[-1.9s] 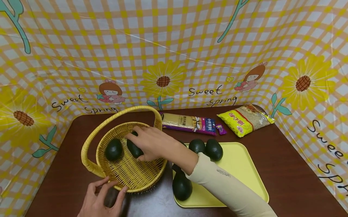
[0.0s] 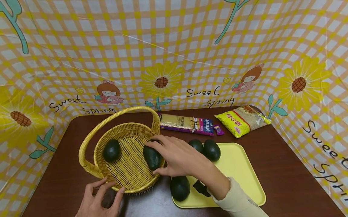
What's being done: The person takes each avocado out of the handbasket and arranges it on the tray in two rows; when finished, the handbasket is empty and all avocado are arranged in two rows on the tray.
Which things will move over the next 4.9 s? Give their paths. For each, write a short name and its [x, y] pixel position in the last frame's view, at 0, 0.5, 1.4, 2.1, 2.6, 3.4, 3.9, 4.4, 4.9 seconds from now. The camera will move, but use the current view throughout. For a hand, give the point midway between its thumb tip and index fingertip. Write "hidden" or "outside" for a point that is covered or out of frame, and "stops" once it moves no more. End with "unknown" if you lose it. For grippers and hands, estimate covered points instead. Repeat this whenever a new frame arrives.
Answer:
dark green avocado: [153, 156] [157, 158] [166, 167] [177, 171] [185, 173] [193, 177] [198, 181] [199, 184] [199, 185]
right hand: [159, 157] [163, 159] [171, 167] [182, 171] [190, 173] [199, 176] [203, 180] [203, 184] [204, 185]

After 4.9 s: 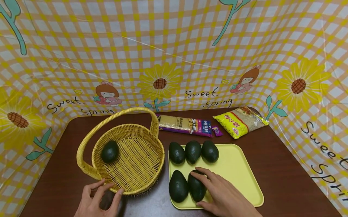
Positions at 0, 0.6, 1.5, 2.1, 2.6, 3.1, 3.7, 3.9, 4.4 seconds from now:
right hand: [202, 186] [201, 185] [191, 176] [180, 171] [168, 171] [159, 169] [148, 164] [146, 162] [141, 158]

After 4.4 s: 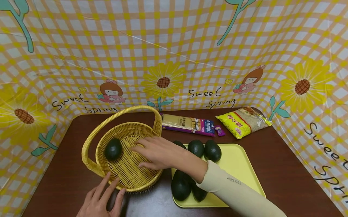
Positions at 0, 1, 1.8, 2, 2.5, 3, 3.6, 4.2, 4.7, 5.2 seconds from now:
dark green avocado: [113, 149] [113, 149] [113, 149] [113, 149] [113, 149] [113, 149] [113, 151] [116, 153] [117, 150] [121, 150]
right hand: [144, 157] [132, 152] [128, 147] [127, 146] [125, 147] [123, 148] [122, 152] [123, 156] [124, 153] [128, 154]

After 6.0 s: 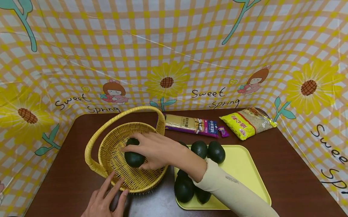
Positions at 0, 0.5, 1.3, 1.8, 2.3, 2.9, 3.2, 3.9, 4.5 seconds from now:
dark green avocado: [134, 154] [146, 156] [166, 163] [175, 167] [187, 170] [201, 172] [208, 172] [223, 176] [225, 181]
right hand: [141, 159] [152, 162] [170, 169] [179, 173] [190, 176] [205, 176] [211, 176] [227, 180] [230, 184]

